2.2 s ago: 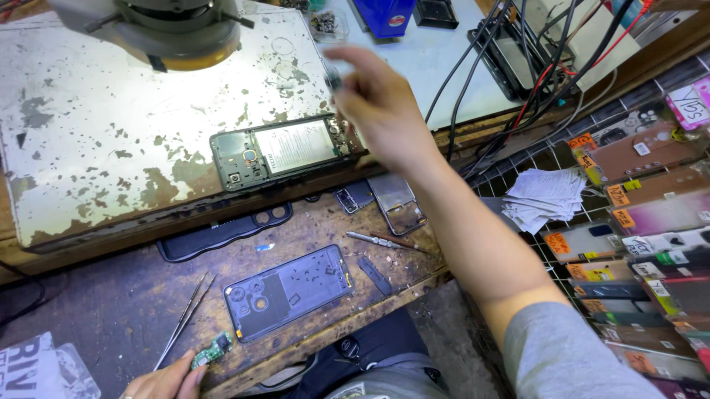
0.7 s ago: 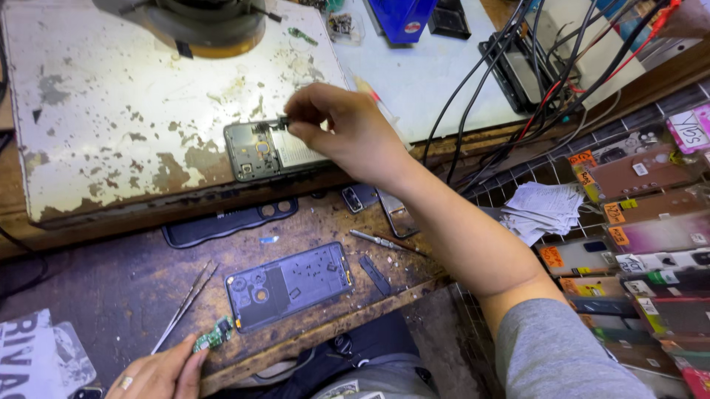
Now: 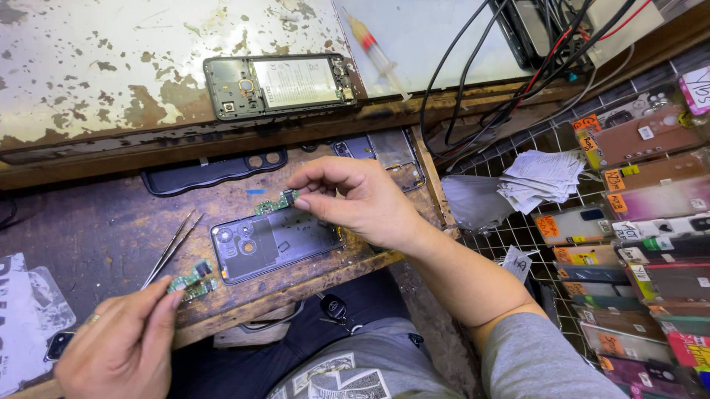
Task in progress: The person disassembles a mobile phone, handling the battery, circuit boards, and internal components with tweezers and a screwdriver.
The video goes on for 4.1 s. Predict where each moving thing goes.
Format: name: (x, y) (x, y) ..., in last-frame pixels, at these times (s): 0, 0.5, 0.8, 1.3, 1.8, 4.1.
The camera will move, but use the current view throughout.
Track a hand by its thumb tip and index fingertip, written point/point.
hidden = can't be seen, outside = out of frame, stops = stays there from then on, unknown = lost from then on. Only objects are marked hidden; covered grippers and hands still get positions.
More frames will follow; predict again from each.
green circuit board with black jack: (189, 278) (141, 110) (137, 92) (141, 89) (138, 92) hidden
narrow green circuit board: (276, 203) (286, 215) (291, 216) (294, 220) (294, 228) (279, 250)
left hand: (176, 287)/(166, 272) (121, 145)/(118, 140) (124, 112)/(126, 114) stops
right hand: (303, 204)/(291, 187) (314, 217)/(302, 196) (322, 216)/(309, 196) (321, 206)/(310, 201) (324, 212)/(310, 206) (303, 248)/(295, 231)

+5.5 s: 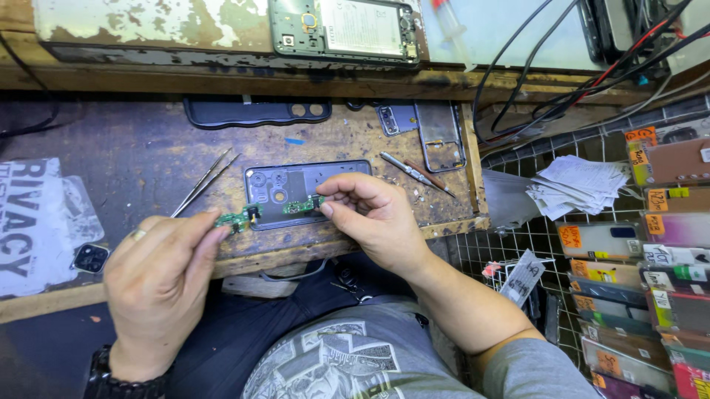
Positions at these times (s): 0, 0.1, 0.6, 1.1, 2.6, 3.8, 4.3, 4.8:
green circuit board with black jack: (238, 218) (241, 215) (242, 215) (244, 215) (243, 211) (207, 170) (287, 43) outside
narrow green circuit board: (303, 205) (301, 205) (299, 206) (298, 206) (253, 189) hidden hidden outside
left hand: (221, 228)/(210, 213) (226, 226)/(214, 213) (227, 227)/(215, 214) (228, 226)/(217, 215) (229, 226)/(218, 213) (188, 192)/(175, 178) (231, 152)/(198, 111) (202, 245)/(208, 234)
right hand: (326, 208)/(319, 191) (326, 209)/(318, 191) (323, 209)/(316, 192) (323, 210)/(315, 191) (279, 190)/(273, 172) unknown

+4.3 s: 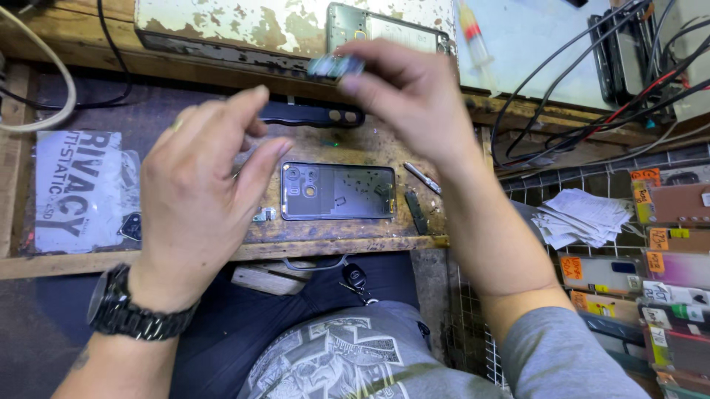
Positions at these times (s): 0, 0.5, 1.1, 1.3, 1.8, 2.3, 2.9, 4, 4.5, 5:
green circuit board with black jack: (334, 68) outside outside outside outside hidden hidden hidden hidden hidden
green charging port board: (263, 215) (261, 220) (275, 209) (281, 205) (297, 193) (323, 194) (341, 218) (332, 216) stops
left hand: (283, 151)/(263, 115) (233, 236)/(239, 227) (224, 196)/(216, 196) (240, 216)/(230, 208) (271, 203)/(268, 188) (298, 201)/(297, 191) (320, 221)/(319, 210) (316, 221)/(311, 209) stops
right hand: (352, 86)/(345, 57) outside (343, 40)/outside (318, 120)/(316, 87) (352, 145)/(337, 132) (389, 179)/(378, 167) (343, 223)/(344, 200) stops

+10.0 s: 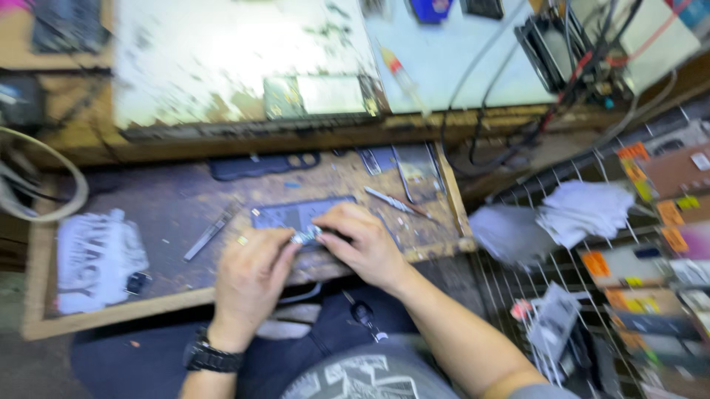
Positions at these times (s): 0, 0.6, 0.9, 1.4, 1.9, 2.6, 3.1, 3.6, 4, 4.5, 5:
silver precision screwdriver: (392, 202) (392, 202) (392, 202) (392, 202) (392, 202) (381, 207) (378, 208) (377, 210) (376, 212) (366, 250) (348, 254)
left hand: (295, 245)/(289, 235) (283, 240)/(277, 231) (281, 239)/(275, 231) (292, 246)/(286, 238) stops
right hand: (321, 237)/(316, 222) (310, 234)/(305, 217) (307, 233)/(304, 217) (318, 238)/(315, 222) (315, 243)/(312, 229) (396, 209)/(396, 200) (391, 215)/(392, 203) (389, 217)/(389, 208) (392, 219)/(392, 212) (351, 254)/(371, 242) (334, 258)/(352, 246)

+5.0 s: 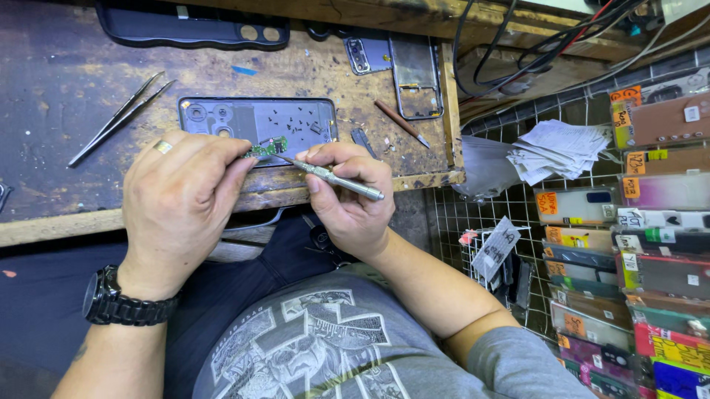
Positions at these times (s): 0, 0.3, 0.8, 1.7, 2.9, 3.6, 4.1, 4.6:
green charging port board: (266, 149) (267, 147) (266, 146) (267, 146) (173, 149) (152, 121) (161, 116) (165, 115)
silver precision screwdriver: (333, 178) (334, 179) (339, 179) (335, 183) (389, 119) hidden hidden hidden
dark blue phone back cover: (259, 129) (259, 129) (259, 129) (259, 129) (259, 129) (275, 124) (295, 119) (297, 78)
left hand: (247, 163)/(238, 155) (248, 161)/(240, 152) (250, 160)/(243, 154) (250, 158)/(242, 148) (158, 167)/(143, 155) (136, 135)/(120, 131) (144, 135)/(131, 123) (151, 131)/(135, 124)
right hand: (308, 181)/(338, 168) (310, 180)/(340, 168) (316, 179)/(346, 168) (311, 181)/(342, 170) (402, 138)/(405, 123) (309, 165)/(296, 89) (326, 159)/(317, 88) (325, 122)/(320, 51)

